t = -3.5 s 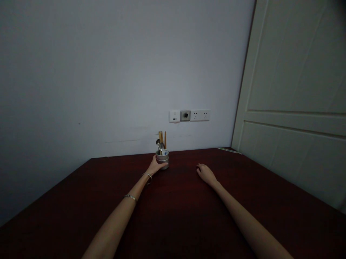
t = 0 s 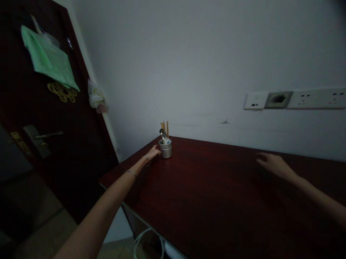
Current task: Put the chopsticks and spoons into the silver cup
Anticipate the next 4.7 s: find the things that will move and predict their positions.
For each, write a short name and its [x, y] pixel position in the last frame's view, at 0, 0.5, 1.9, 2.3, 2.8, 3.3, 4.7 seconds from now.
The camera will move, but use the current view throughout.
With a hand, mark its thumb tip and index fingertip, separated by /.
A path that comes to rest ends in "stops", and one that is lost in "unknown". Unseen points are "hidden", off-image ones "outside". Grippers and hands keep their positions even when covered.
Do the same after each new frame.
white ceramic spoon: [168, 142] [168, 142] [164, 142] [165, 140] [170, 131] [185, 147] [184, 152]
left hand: [160, 152]/[159, 146] [155, 147]/[158, 148] [158, 147]/[162, 149] [158, 147]/[162, 150] [156, 147]/[160, 148] [155, 133]/[156, 134] [160, 131]/[161, 133]
right hand: [257, 159]/[255, 155] [184, 138]/[183, 138] [165, 139]/[166, 140] [165, 135]/[166, 137] [174, 124]/[174, 126] [189, 142]/[189, 143] [188, 147]/[188, 149]

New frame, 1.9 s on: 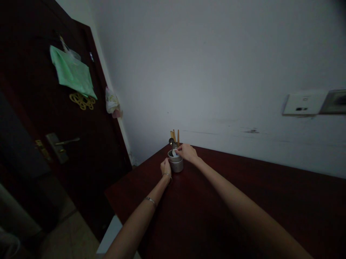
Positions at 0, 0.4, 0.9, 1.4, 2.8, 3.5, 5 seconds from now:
white ceramic spoon: [175, 153] [176, 151] [181, 142] [200, 159] [198, 165] stops
long thin metal spoon: hidden hidden hidden [172, 145] [173, 144] [166, 134] [159, 173]
left hand: [167, 158]/[172, 160] [167, 158]/[172, 162] [166, 158]/[170, 159] [164, 142]/[165, 143] [170, 140]/[171, 142] [162, 123]/[163, 125] [165, 164]/[162, 165]
right hand: [175, 151]/[177, 151] [175, 146]/[177, 147] [186, 133]/[186, 135] [204, 153]/[205, 155] [203, 160]/[203, 162] stops

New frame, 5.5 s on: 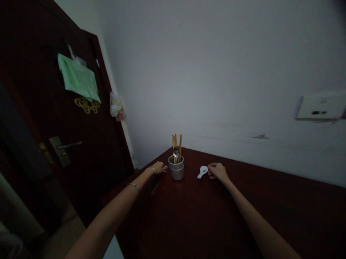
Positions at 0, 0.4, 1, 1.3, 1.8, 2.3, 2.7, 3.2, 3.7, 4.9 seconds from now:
white ceramic spoon: [203, 171] [202, 171] [201, 167] [199, 162] [197, 157] stops
large metal spoon: [176, 155] [176, 155] [176, 155] [176, 155] [176, 155] [176, 155] [176, 155] [176, 154] [190, 142] [199, 184]
left hand: [167, 168]/[163, 170] [161, 160]/[160, 169] [157, 161]/[159, 167] [157, 161]/[159, 167] [158, 161]/[159, 167] [158, 162]/[159, 167] [158, 162]/[159, 168] [158, 162]/[160, 168] [159, 162]/[160, 168] [157, 153]/[159, 157]
right hand: [209, 167]/[208, 167] [204, 165]/[206, 169] [197, 175]/[198, 172] [201, 165]/[201, 164] [198, 156]/[199, 157] [197, 148]/[196, 147] [178, 148]/[177, 147] [177, 147]/[176, 147] [202, 131]/[200, 132] [204, 172]/[204, 174]

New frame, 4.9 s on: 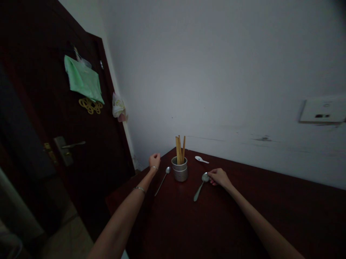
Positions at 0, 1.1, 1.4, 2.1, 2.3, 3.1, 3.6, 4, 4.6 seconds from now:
wooden chopstick: hidden [174, 145] [160, 135] [161, 172] [167, 177] [150, 180] [142, 182] [141, 183] [143, 185]
wooden chopstick: hidden [173, 145] [159, 135] [162, 169] [169, 174] [170, 209] [158, 227] [162, 225] [161, 219]
left hand: [160, 154]/[161, 158] [172, 139]/[172, 140] [158, 128]/[157, 130] [165, 156]/[163, 158] [171, 160]/[171, 161] unknown
right hand: [207, 174]/[207, 176] [210, 172]/[208, 174] [209, 172]/[208, 174] [177, 168]/[176, 169] [169, 175]/[168, 175] [172, 211]/[172, 210] [163, 234]/[161, 229] [165, 228]/[163, 228] [164, 214]/[168, 220]

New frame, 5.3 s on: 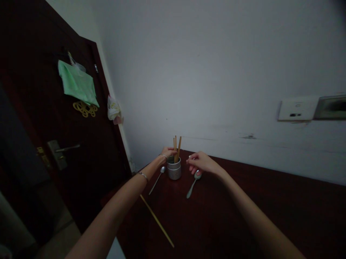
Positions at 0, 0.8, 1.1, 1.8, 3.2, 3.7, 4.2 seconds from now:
wooden chopstick: hidden [166, 126] [184, 128] [158, 145] hidden [161, 169] [161, 167]
wooden chopstick: hidden [168, 126] [187, 128] [187, 158] [183, 164] stops
left hand: [178, 153]/[178, 152] [168, 122]/[167, 121] [187, 122]/[186, 122] [162, 139]/[163, 140] unknown
right hand: [186, 162]/[187, 166] [199, 151]/[196, 148] [195, 143]/[193, 142] [188, 165]/[188, 167] [184, 171]/[184, 170] [183, 166]/[183, 166] [175, 152]/[176, 150]

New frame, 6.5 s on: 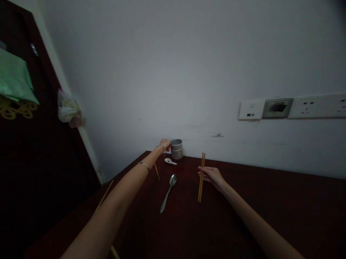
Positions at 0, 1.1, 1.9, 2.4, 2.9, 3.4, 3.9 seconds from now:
silver cup: [177, 150] [181, 155] stops
wooden chopstick: [201, 177] [201, 177] [160, 174] [147, 176] [141, 192] [140, 195] [138, 198]
wooden chopstick: [203, 178] [203, 178] [163, 174] [163, 187] [167, 232] [165, 234] [164, 236]
left hand: [172, 144]/[172, 146] [178, 148]/[178, 153] [162, 169]/[163, 170] [151, 173]/[150, 173] [146, 189]/[145, 188] unknown
right hand: [199, 168]/[199, 170] [199, 167]/[199, 168] [160, 162]/[160, 165] [156, 176]/[160, 181] [154, 220]/[158, 219] [153, 220]/[156, 223] [175, 206]/[176, 211]

